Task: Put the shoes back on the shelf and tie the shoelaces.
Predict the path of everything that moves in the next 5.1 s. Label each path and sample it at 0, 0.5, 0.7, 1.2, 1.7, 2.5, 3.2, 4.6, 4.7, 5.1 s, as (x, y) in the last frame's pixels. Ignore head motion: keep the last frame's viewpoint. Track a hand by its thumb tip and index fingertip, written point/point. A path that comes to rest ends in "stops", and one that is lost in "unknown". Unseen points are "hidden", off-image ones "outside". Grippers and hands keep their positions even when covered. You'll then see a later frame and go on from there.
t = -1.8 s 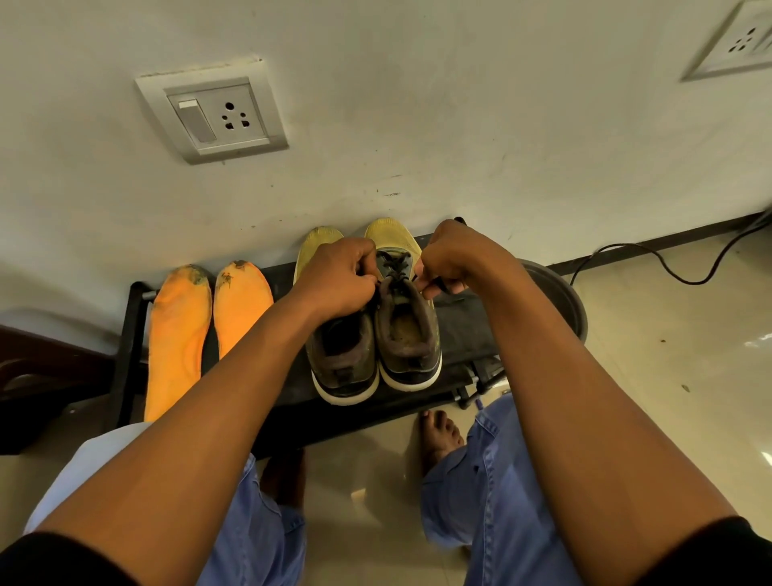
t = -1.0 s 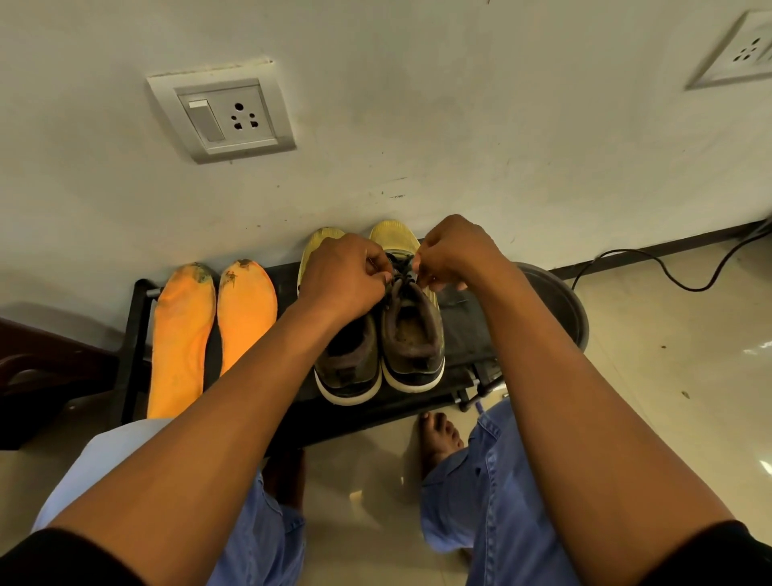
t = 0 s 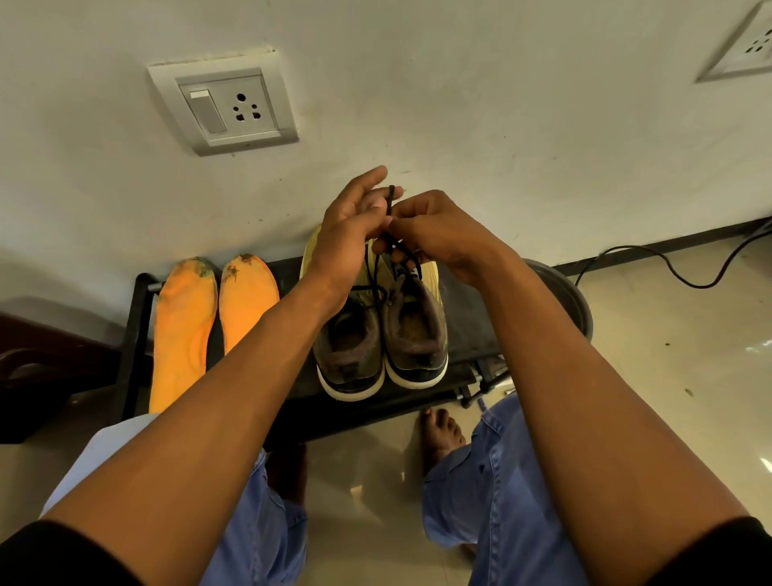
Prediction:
black shoelace: (393, 242) (398, 237) (398, 236) (405, 237) (394, 239) (391, 249) (394, 243) (404, 276) stops
left hand: (375, 206)/(382, 174) (392, 217)/(388, 191) (381, 224)/(377, 194) (408, 239)/(400, 229) (391, 235)/(389, 236) (379, 238)/(389, 241) (371, 244)/(375, 247) (340, 267)/(341, 279) (356, 267)/(362, 264) (391, 276)/(399, 267)
right hand: (385, 224)/(380, 239) (401, 220)/(390, 221) (402, 218)/(400, 218) (402, 218)/(413, 222) (408, 239)/(397, 233) (414, 259)/(382, 249) (474, 184)/(462, 195) (486, 284)/(488, 279) (475, 276)/(472, 268) (431, 284)/(433, 283)

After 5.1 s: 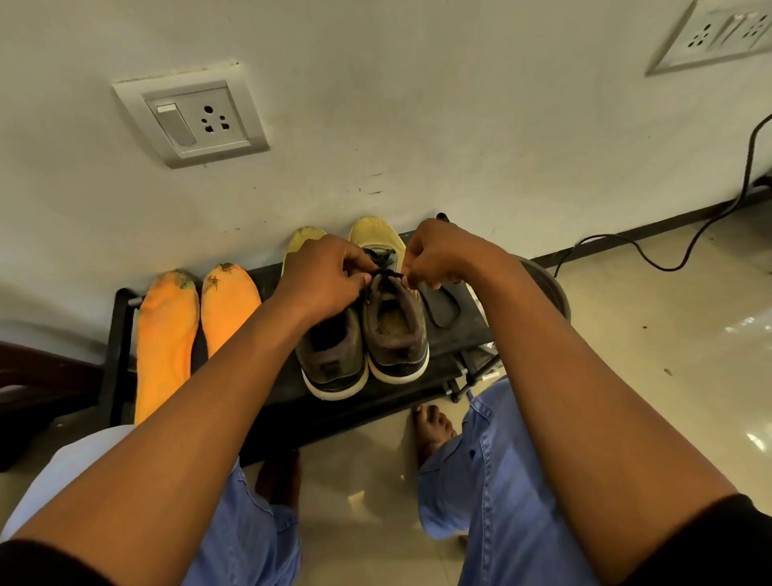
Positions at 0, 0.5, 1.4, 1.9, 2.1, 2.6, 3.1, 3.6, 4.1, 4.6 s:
black shoelace: (386, 273) (385, 275) (384, 251) (387, 250) (388, 250) (381, 250) (379, 249) (379, 247) (381, 253) (385, 251)
left hand: (368, 275)/(376, 266) (361, 274)/(362, 278) (371, 232)/(369, 240) (379, 240)/(379, 225) (384, 238)/(379, 225) (385, 248)/(375, 222) (378, 248)/(365, 218) (379, 249)/(365, 214) (377, 253)/(351, 211) (377, 258)/(367, 193)
right hand: (407, 280)/(410, 279) (411, 276)/(420, 280) (391, 234)/(379, 240) (394, 249)/(388, 246) (392, 242)/(389, 238) (382, 259)/(379, 228) (385, 263)/(377, 221) (379, 261)/(374, 214) (390, 255)/(389, 250) (380, 251)/(389, 248)

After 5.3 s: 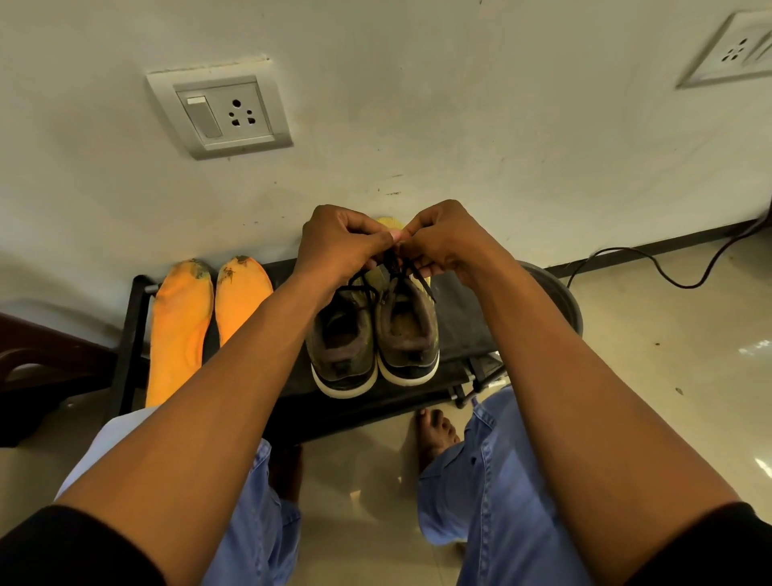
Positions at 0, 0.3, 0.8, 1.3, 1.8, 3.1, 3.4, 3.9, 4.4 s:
black shoelace: (398, 254) (400, 258) (398, 257) (396, 258) (397, 259) (399, 275) stops
left hand: (397, 230)/(392, 234) (395, 251)/(389, 246) (398, 258)/(393, 248) (398, 256)/(383, 256) (392, 254)/(396, 259) (365, 264)/(351, 273) (360, 271)/(345, 281) (367, 260)/(354, 275) (371, 260)/(367, 249)
right hand: (398, 249)/(401, 250) (397, 255)/(400, 252) (400, 251)/(402, 246) (395, 257)/(403, 257) (402, 260)/(407, 256) (438, 279)/(432, 287) (442, 283)/(431, 290) (441, 282)/(436, 289) (420, 269)/(419, 264)

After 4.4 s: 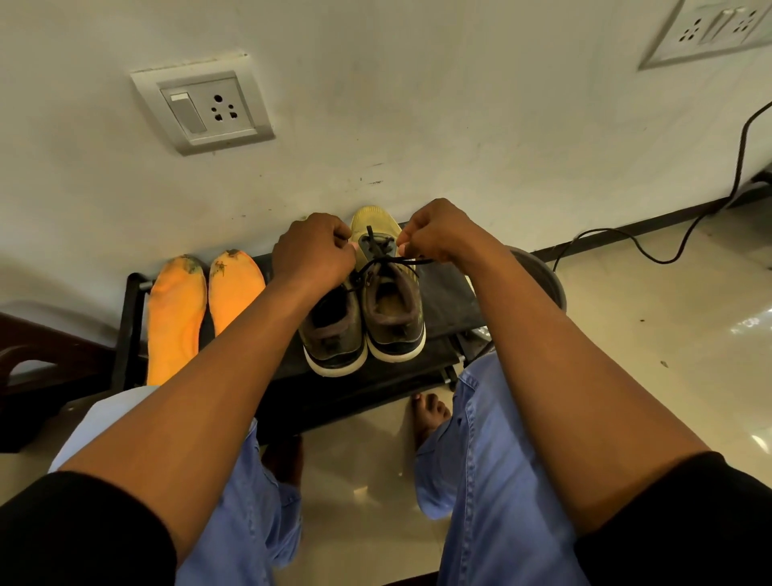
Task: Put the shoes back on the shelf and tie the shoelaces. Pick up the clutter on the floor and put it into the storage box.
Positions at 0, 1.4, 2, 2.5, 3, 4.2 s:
yellow and grey sneaker: (388, 285) (384, 274) (384, 276) (399, 260) stops
yellow and grey sneaker: (330, 302) (319, 286) (319, 277) (327, 277) stops
left hand: (356, 244)/(351, 235) (351, 345)/(348, 331) (368, 329)/(346, 316) (466, 263)/(467, 253) (610, 335)/(614, 342) (556, 421)/(550, 438)
right hand: (402, 250)/(402, 246) (392, 321)/(387, 310) (388, 312)/(392, 298) (486, 277)/(498, 264) (602, 370)/(611, 365) (606, 455)/(611, 458)

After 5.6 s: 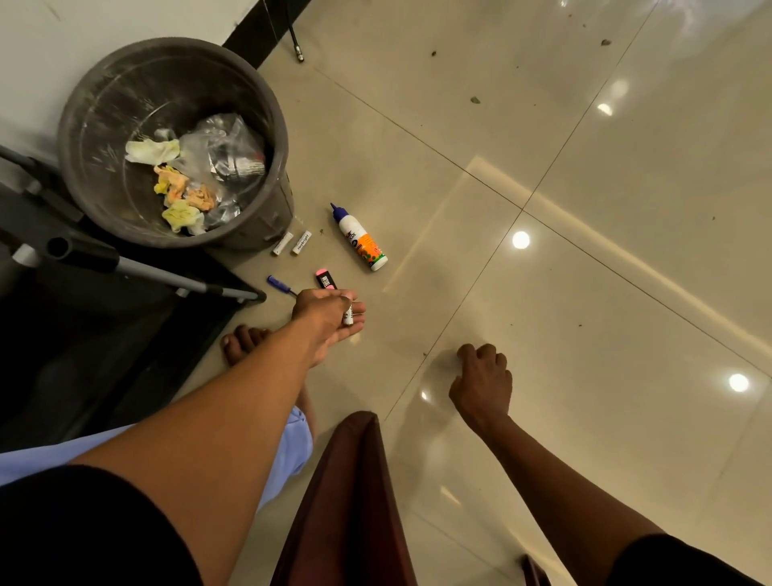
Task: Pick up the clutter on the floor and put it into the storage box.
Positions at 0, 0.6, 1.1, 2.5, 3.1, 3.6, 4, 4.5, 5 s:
small white eraser: (347, 313) (346, 286) outside hidden hidden hidden hidden hidden hidden
small teal sharpener: hidden (398, 264) outside hidden hidden hidden hidden hidden hidden
left hand: (351, 301)/(357, 301) (349, 289)/(352, 279) outside unknown
right hand: (471, 386)/(466, 364) (392, 277)/(395, 254) outside unknown

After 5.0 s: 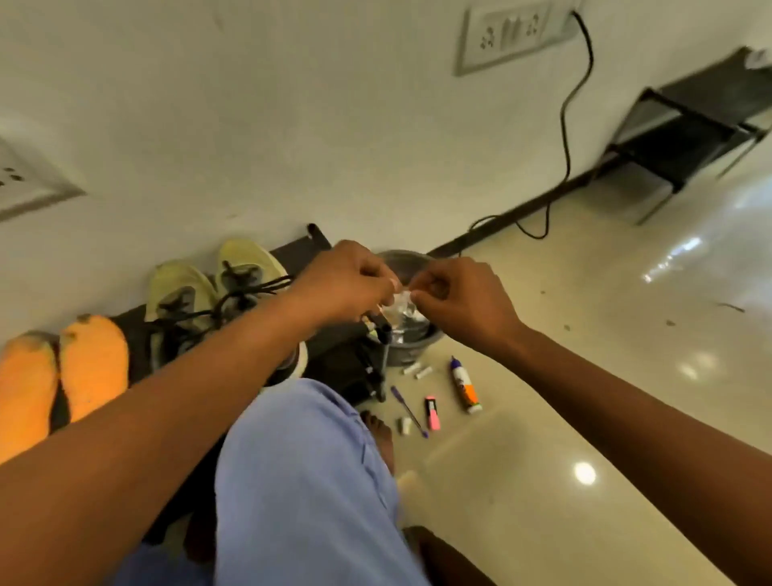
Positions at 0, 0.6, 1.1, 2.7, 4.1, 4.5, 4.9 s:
pink and black highlighter: (432, 413) (432, 413) (432, 406) (405, 395) outside outside outside
small white eraser: (423, 372) (423, 372) (423, 372) hidden outside outside outside
left hand: (392, 287)/(399, 296) (448, 360)/(450, 365) (435, 381)/(434, 389) (410, 392)/(417, 398) outside outside outside
right hand: (415, 294)/(413, 294) (443, 404)/(445, 402) (435, 418)/(442, 410) (425, 382)/(423, 378) outside outside outside

